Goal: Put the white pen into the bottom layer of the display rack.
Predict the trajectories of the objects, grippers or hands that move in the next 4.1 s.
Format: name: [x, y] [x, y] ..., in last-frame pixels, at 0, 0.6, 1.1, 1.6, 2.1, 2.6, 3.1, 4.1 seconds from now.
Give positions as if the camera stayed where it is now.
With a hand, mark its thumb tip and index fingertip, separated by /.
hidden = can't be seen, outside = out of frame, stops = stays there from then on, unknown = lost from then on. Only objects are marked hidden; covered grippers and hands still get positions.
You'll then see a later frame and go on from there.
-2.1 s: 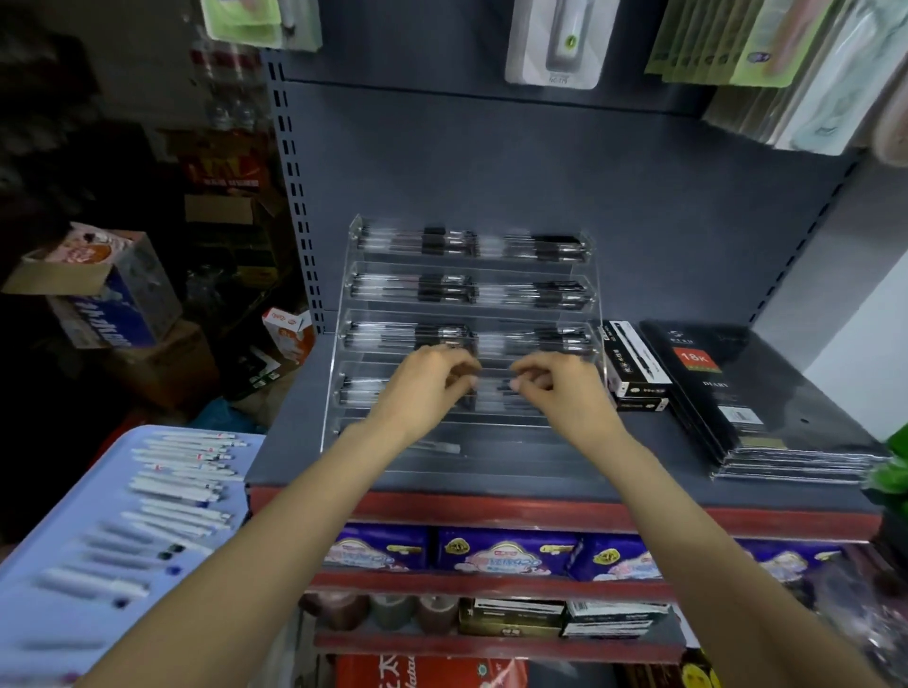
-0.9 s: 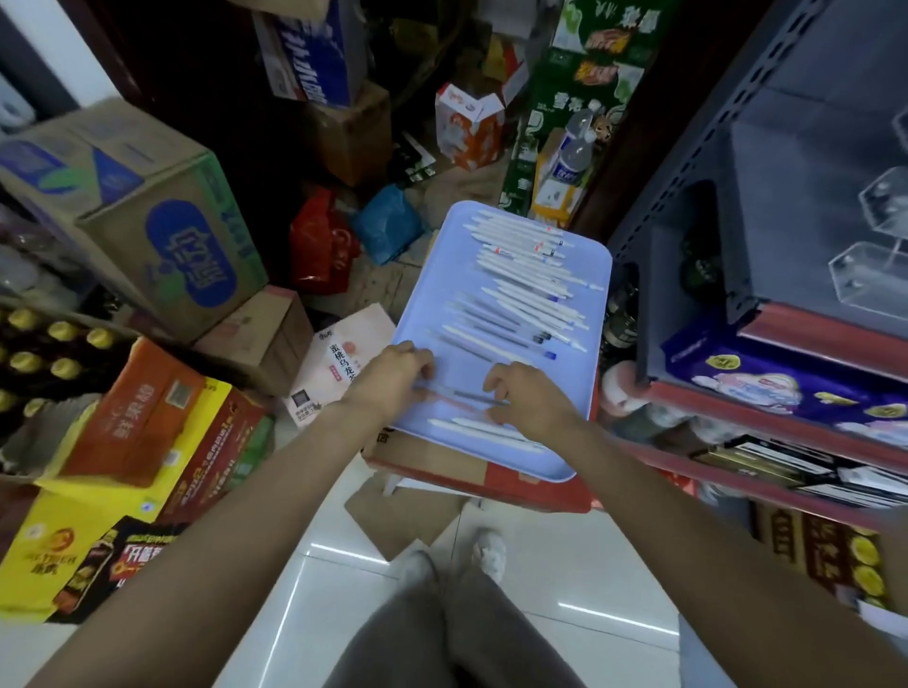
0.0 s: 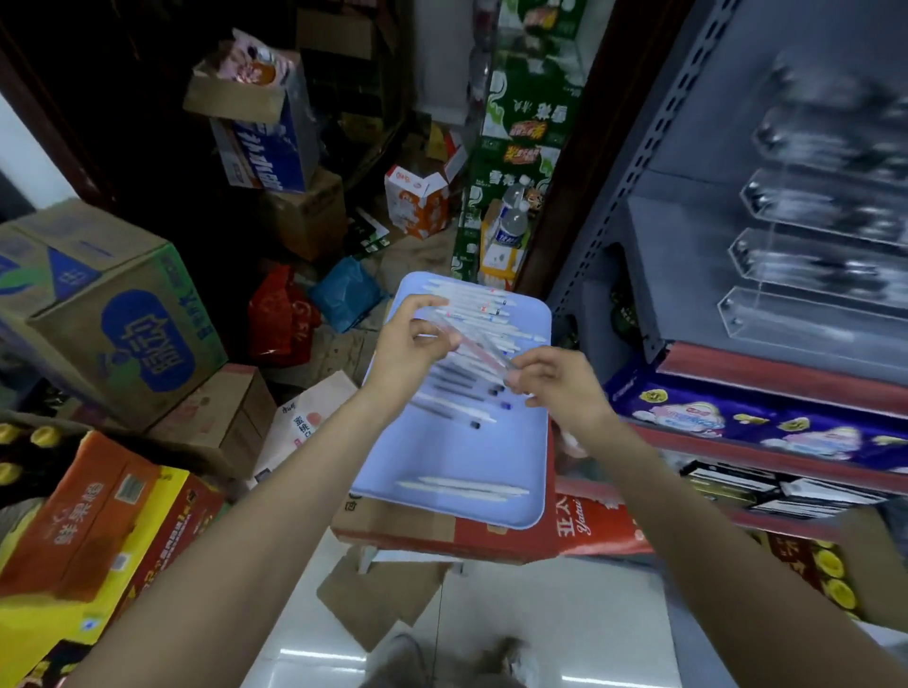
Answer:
translucent red pen: [475, 349] [754, 257] outside outside outside outside outside [837, 327]
translucent black pen: [480, 349] [773, 272] outside outside outside [894, 320] [813, 326] hidden
left hand: [460, 335]/[450, 306] [758, 247]/[762, 252] outside outside outside outside [872, 289]/[874, 282] [767, 297]/[737, 273]
right hand: [508, 374]/[510, 370] [791, 321]/[769, 310] outside outside outside outside [861, 329]/[849, 328] [869, 326]/[871, 328]

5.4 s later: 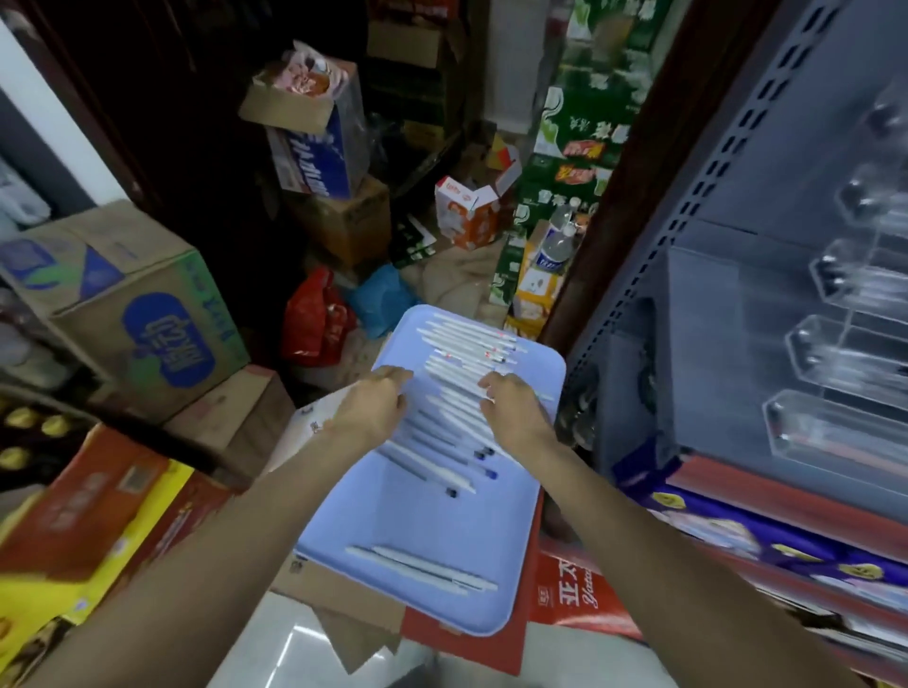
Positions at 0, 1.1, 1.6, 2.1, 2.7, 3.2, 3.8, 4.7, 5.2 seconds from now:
translucent blue pen: [451, 430] [447, 379] [560, 335] outside outside [902, 467] hidden hidden hidden
translucent dark gel pen: [443, 436] [419, 398] [539, 294] outside [891, 347] outside outside hidden hidden
left hand: [399, 392]/[408, 367] [399, 375]/[401, 373] [558, 302]/[570, 313] [880, 387]/[887, 415] [872, 353]/[875, 327] outside/[905, 411] [889, 442]/[880, 433] [513, 418]/[516, 408] [372, 457]/[386, 448]
right hand: [488, 398]/[482, 385] [466, 398]/[467, 402] [562, 360]/[560, 358] outside outside outside outside [579, 420]/[555, 410] [461, 460]/[455, 440]

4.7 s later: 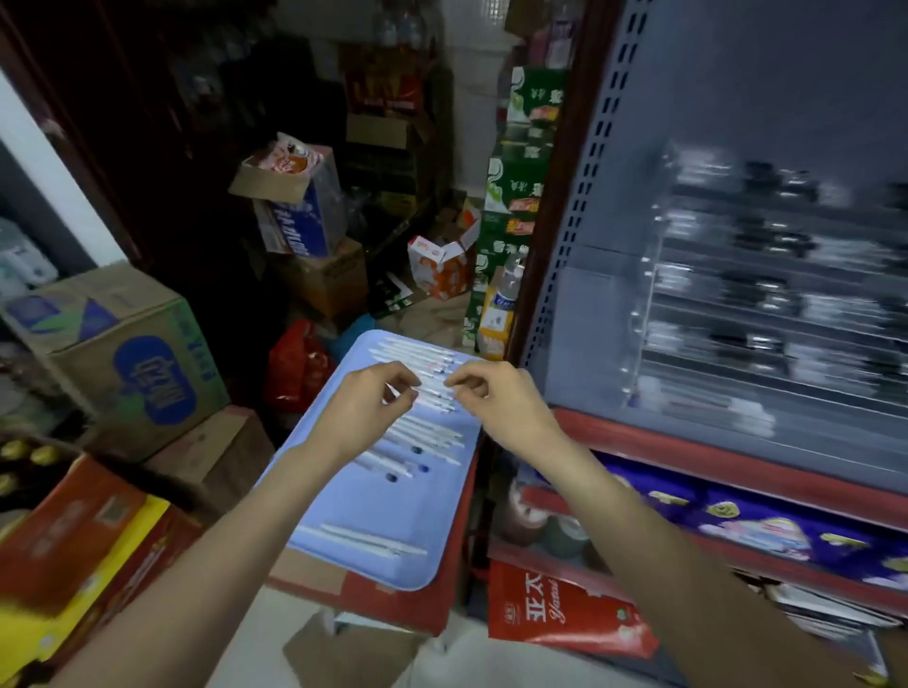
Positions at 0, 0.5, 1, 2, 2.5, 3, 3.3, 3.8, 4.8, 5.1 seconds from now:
translucent black-tipped pen: [360, 434] [360, 434] [355, 440] [444, 310] [437, 296] [407, 309] [454, 299] [684, 310] [720, 408] hidden
translucent blue-tipped pen: [397, 455] [397, 455] [381, 457] [465, 324] [456, 313] [433, 324] [473, 318] [654, 309] [680, 331] [705, 361]
translucent black gel pen: [369, 467] [366, 465] [354, 451] [397, 343] [422, 350] [421, 313] [465, 303] [651, 308] [692, 330] [704, 357]
left hand: [413, 390]/[418, 384] [318, 452]/[332, 445] [304, 449]/[315, 445] [402, 335]/[411, 334] [404, 352]/[423, 350] [420, 324]/[421, 325] [462, 320]/[475, 321] [632, 331]/[644, 330] [693, 350]/[689, 330] [702, 374]/[700, 352]
right hand: [458, 384]/[444, 380] [395, 448]/[392, 436] [402, 462]/[410, 463] [446, 345]/[441, 348] [435, 334]/[434, 346] [415, 352]/[412, 360] [451, 350]/[457, 365] [721, 303]/[718, 291] [756, 406]/[736, 400] [795, 379]/[785, 351]

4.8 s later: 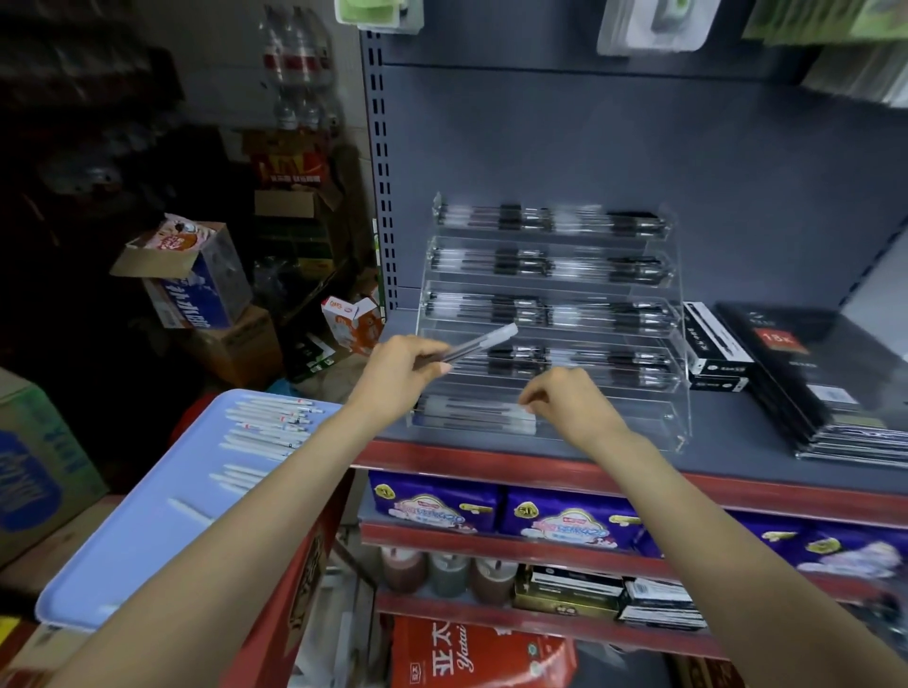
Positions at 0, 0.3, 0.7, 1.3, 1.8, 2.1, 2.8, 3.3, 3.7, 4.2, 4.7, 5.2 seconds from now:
translucent blue-tipped pen: [468, 348] [488, 371] [493, 394] [481, 405] hidden hidden hidden hidden hidden hidden hidden hidden
translucent black gel pen: [471, 345] [488, 368] [468, 342] [473, 355] [485, 379] [491, 403] [492, 409] hidden hidden hidden hidden hidden
white pen: [203, 605] [203, 605] [203, 605] [203, 605] [203, 605] [203, 605] [203, 605] [203, 605] [203, 605] [181, 578] [216, 498] [437, 379]
white pen: [183, 615] [183, 615] [183, 615] [183, 615] [183, 615] [183, 615] [183, 615] [183, 615] [183, 615] [175, 581] [207, 466] [403, 386]
left hand: [449, 361]/[453, 345] [462, 381]/[467, 363] [449, 359]/[456, 351] [449, 371]/[456, 357] [461, 383]/[468, 363] [456, 401]/[464, 390] [457, 405]/[465, 401] [262, 431]/[269, 424] [127, 593]/[152, 558] [144, 582]/[145, 554] [192, 475]/[207, 488] [396, 405]/[398, 411]
right hand: [531, 404]/[518, 402] [522, 374]/[514, 352] [542, 386]/[542, 380] [536, 402]/[525, 402] [520, 377]/[511, 372] [525, 407]/[519, 402] [529, 415]/[523, 412] [309, 429]/[298, 425] [175, 585]/[201, 549] [185, 589]/[195, 586] [187, 501]/[211, 510] [418, 386]/[423, 380]

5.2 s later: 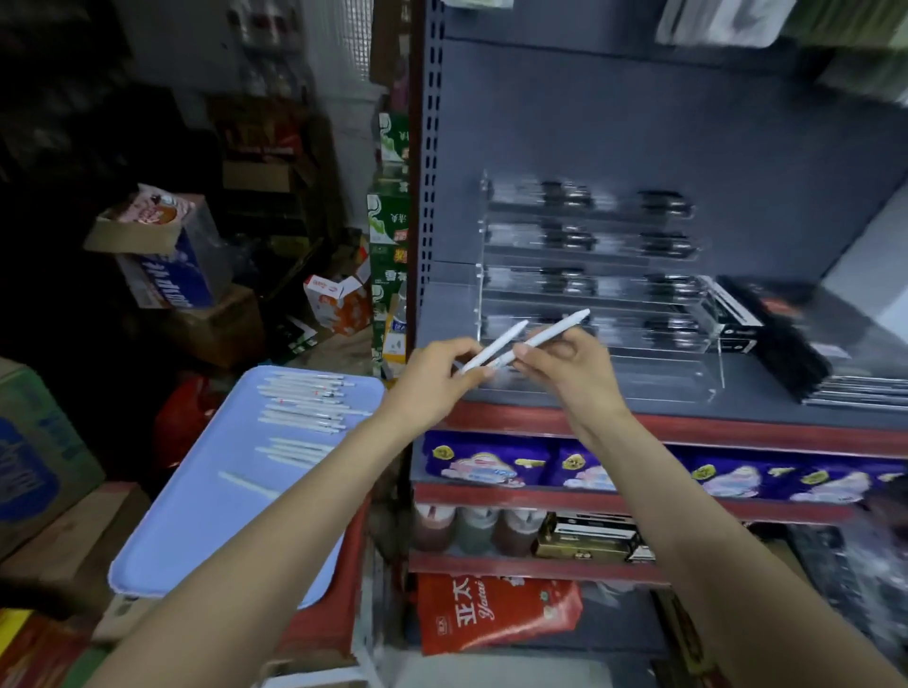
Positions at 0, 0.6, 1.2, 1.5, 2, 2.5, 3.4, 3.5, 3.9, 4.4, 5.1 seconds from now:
white pen: [539, 339] [554, 354] [532, 357] [531, 361] [565, 366] [565, 366] hidden hidden hidden hidden hidden
white pen: [491, 349] [511, 313] [510, 323] [518, 329] [547, 353] [538, 360] hidden hidden hidden hidden hidden
white pen: [248, 485] [248, 485] [248, 485] [248, 485] [248, 485] [248, 485] [248, 485] [248, 485] [262, 506] [260, 464] [440, 329]
white pen: [306, 459] [306, 459] [306, 459] [306, 459] [306, 459] [306, 459] [306, 459] [306, 459] [295, 469] [295, 451] [499, 344]
left hand: [496, 365]/[495, 370] [504, 324]/[507, 302] [501, 331]/[507, 317] [507, 339]/[515, 325] [524, 351]/[527, 339] [502, 349]/[509, 349] [253, 447]/[265, 435] [233, 467]/[252, 451] [252, 478]/[241, 474] [262, 447]/[261, 446] [458, 354]/[452, 355]
right hand: [518, 346]/[527, 340] [583, 351]/[580, 343] [578, 347]/[572, 349] [569, 354]/[563, 348] [588, 352]/[583, 348] [586, 365]/[577, 362] [328, 422]/[321, 412] [312, 448]/[312, 431] [310, 476]/[314, 463] [293, 452]/[298, 447] [512, 342]/[514, 336]

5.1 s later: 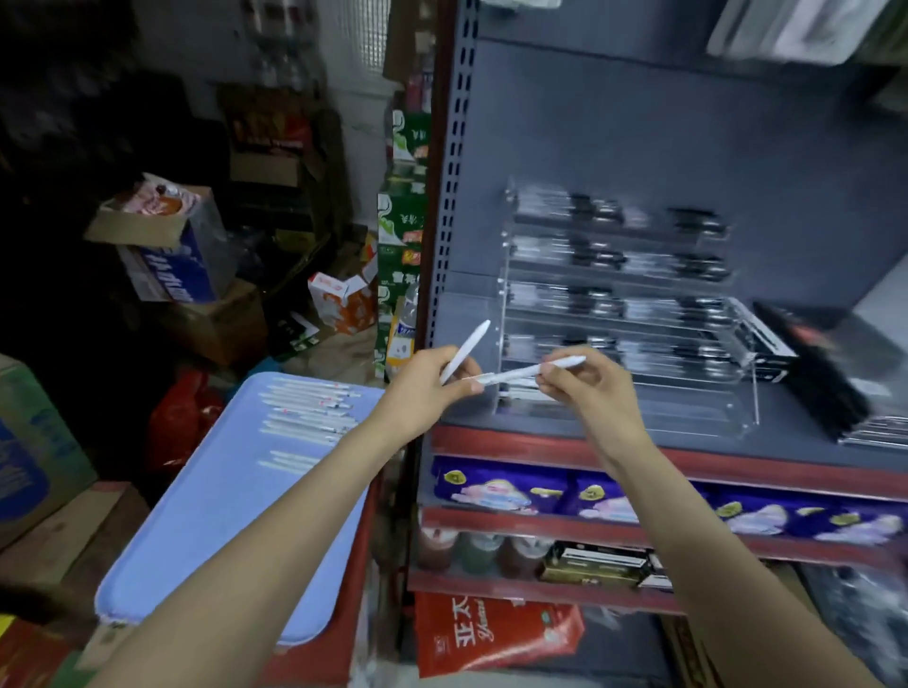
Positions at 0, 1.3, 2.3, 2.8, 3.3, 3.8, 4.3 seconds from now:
white pen: [464, 352] [607, 369] [588, 388] [587, 387] hidden hidden hidden
white pen: [528, 372] [605, 398] [605, 398] [605, 398] hidden hidden hidden
left hand: [482, 379]/[475, 379] [580, 367]/[580, 351] [539, 385]/[542, 381] [529, 380]/[533, 378] [418, 380]/[418, 366] [257, 461]/[274, 441] [266, 463]/[274, 460]
right hand: [541, 369]/[545, 363] [617, 364]/[615, 358] [612, 395]/[602, 393] [612, 397]/[605, 392] [489, 373]/[471, 366] [335, 456]/[340, 443] [341, 478]/[348, 470]

